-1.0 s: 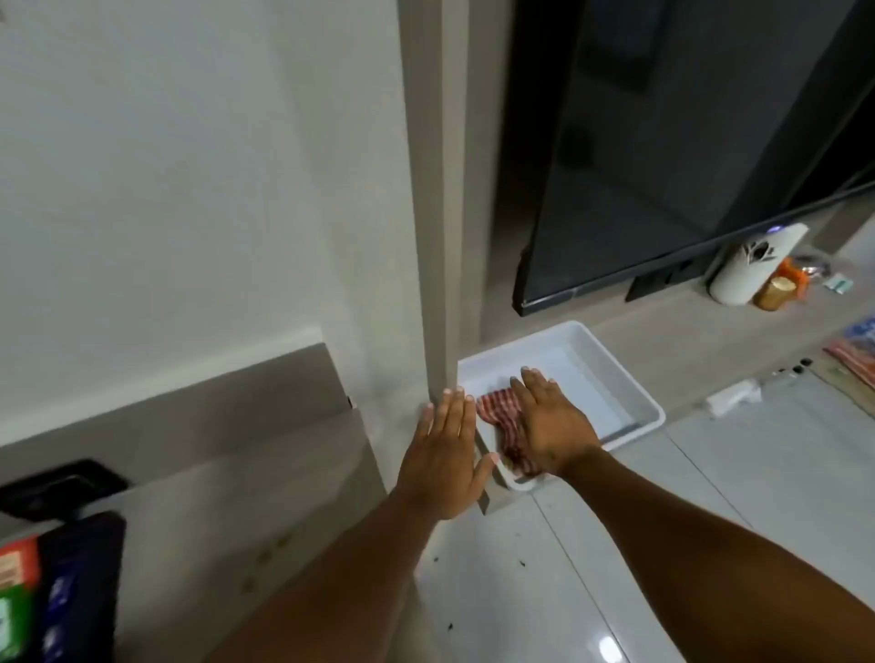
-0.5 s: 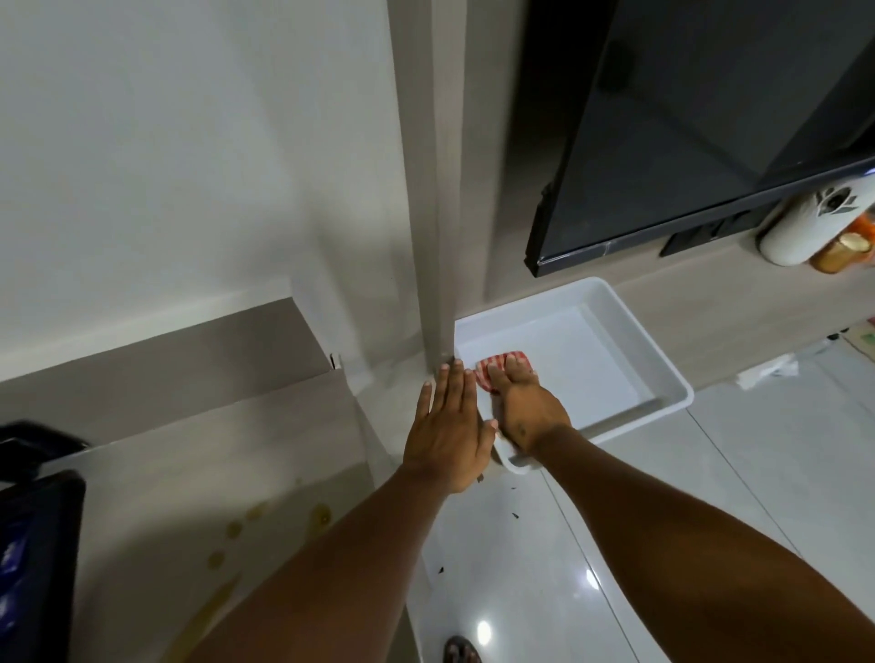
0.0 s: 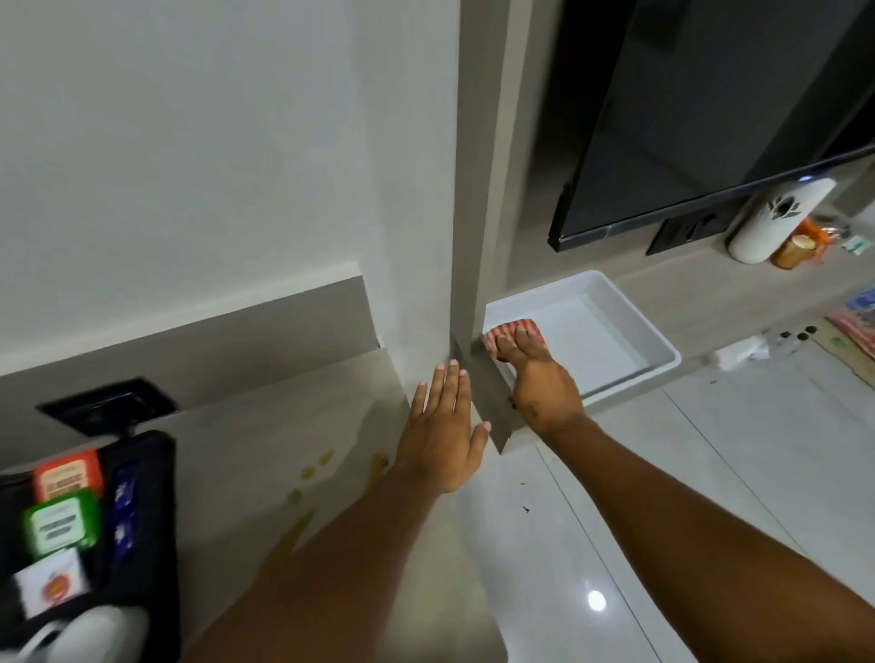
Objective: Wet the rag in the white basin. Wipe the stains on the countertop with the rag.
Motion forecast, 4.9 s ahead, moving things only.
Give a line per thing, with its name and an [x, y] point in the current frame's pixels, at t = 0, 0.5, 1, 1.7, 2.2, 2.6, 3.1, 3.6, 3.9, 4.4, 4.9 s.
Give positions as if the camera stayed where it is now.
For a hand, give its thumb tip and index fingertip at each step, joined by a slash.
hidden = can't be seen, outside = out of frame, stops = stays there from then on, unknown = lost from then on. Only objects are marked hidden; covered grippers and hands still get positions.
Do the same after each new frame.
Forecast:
red and white checked rag: [517, 344] [391, 606] [387, 546] [307, 438] [259, 451] [264, 440] [240, 491] [233, 557] [338, 560] [359, 614] [305, 660]
left hand: [483, 419]/[461, 370] outside/[246, 635] outside/[225, 648] outside/[230, 648] outside/[228, 648] outside/[225, 651] outside/[224, 648] outside/[215, 653] outside/[212, 654] stops
right hand: [510, 385]/[500, 330] [396, 647]/[379, 574] [357, 561]/[398, 500] [278, 473]/[314, 424] [238, 491]/[260, 436] [236, 471]/[266, 421] [232, 539]/[238, 481] [231, 612]/[228, 544] [342, 618]/[339, 547] outside/[352, 609] outside/[281, 654]

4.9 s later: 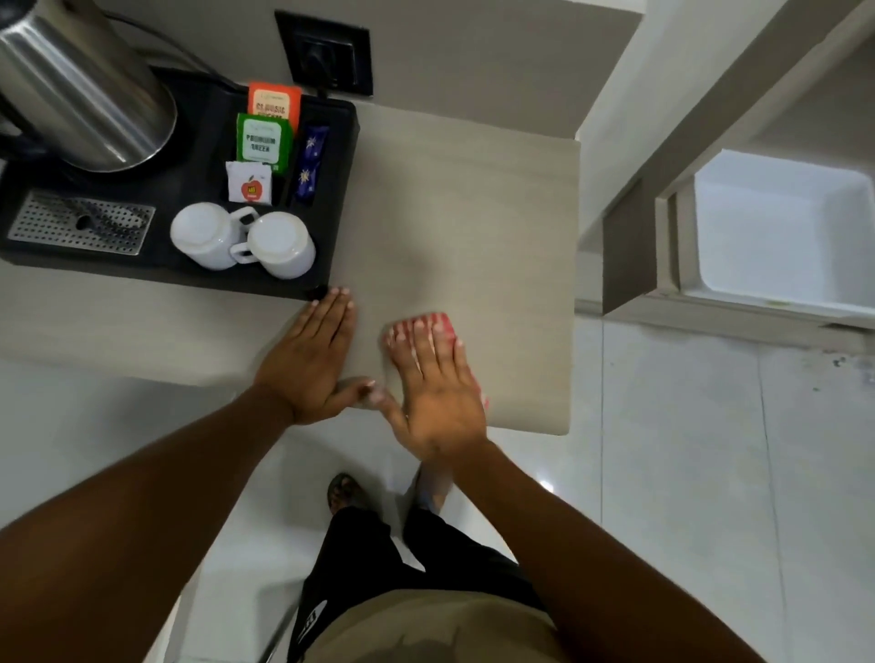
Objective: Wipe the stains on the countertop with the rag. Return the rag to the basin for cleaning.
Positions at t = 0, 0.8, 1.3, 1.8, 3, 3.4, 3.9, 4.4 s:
red and white checked rag: [425, 339] [538, 352] [544, 300] [531, 165] [433, 364] [535, 296] [754, 216] [728, 209]
left hand: [373, 377]/[352, 305] [370, 376]/[349, 305] [371, 374]/[350, 303] [373, 374]/[349, 301] [374, 383]/[351, 315] [491, 342]/[475, 272] [703, 248]/[691, 184] [699, 247]/[687, 190]
right hand: [379, 385]/[402, 329] [488, 382]/[530, 341] [494, 334]/[535, 298] [485, 179]/[530, 157] [439, 413]/[414, 361] [530, 319]/[530, 282] [734, 231]/[748, 193] [697, 228]/[707, 201]

